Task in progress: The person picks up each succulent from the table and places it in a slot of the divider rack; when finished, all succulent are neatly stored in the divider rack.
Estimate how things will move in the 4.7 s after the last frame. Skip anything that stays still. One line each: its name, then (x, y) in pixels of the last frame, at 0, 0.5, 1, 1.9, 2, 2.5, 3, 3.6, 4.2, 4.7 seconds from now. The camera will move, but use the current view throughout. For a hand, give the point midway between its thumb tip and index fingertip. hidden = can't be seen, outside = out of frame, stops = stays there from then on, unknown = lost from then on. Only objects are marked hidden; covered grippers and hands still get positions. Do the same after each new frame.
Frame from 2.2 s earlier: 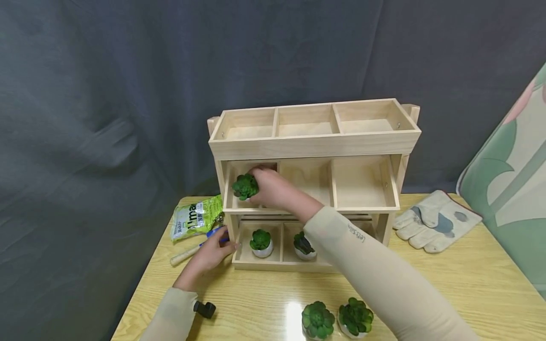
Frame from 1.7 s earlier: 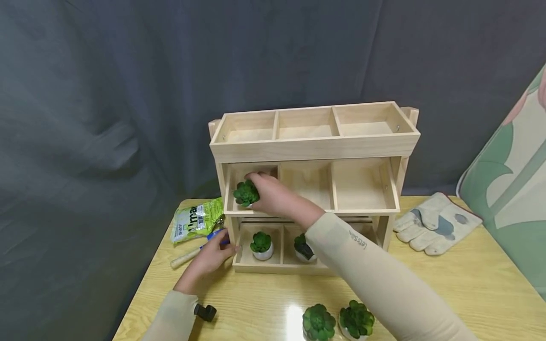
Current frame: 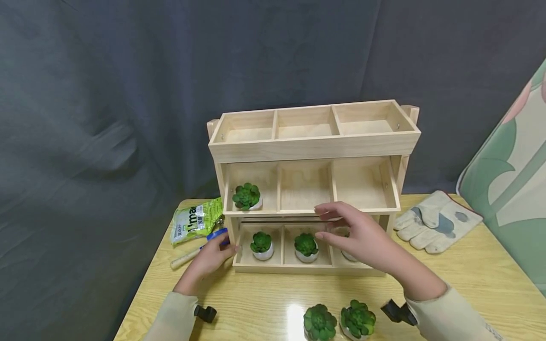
bright green succulent in white pot: (358, 320) (358, 320) (358, 320) (358, 320) (357, 320) (358, 320) (360, 312) (356, 285) (335, 228) (313, 196)
right hand: (321, 223) (345, 256) (361, 298) (360, 319) (360, 319) (360, 319) (362, 312) (358, 287) (338, 231) (318, 199)

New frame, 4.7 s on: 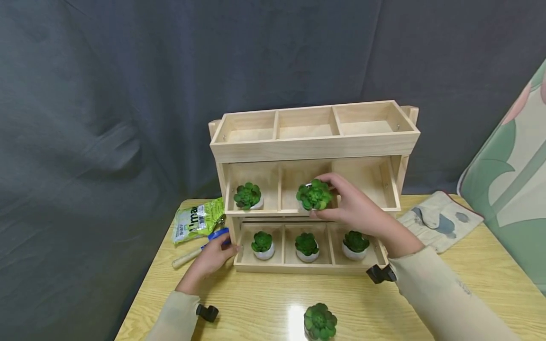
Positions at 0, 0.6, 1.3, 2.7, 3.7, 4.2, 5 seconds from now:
bright green succulent in white pot: (314, 196) (300, 183) (298, 186) (297, 195) stops
right hand: (319, 199) (307, 183) (306, 186) (328, 211) (333, 298) (328, 318) (325, 324)

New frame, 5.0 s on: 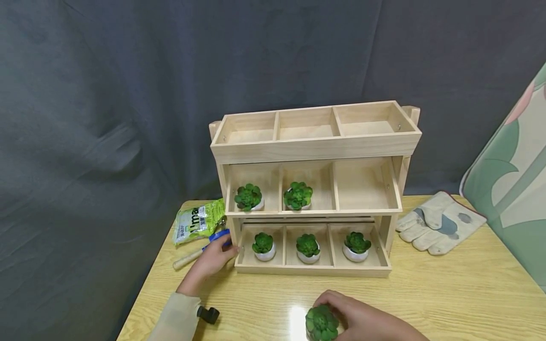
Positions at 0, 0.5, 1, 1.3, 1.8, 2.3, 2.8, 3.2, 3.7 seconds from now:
dull green succulent in white pot: (322, 323) (330, 313) (343, 282) (355, 247) (369, 200) (363, 184) (355, 182) (353, 186) (354, 196)
right hand: (327, 327) (334, 318) (345, 283) (357, 250) (376, 203) (368, 187) (360, 181) (364, 186) (371, 192)

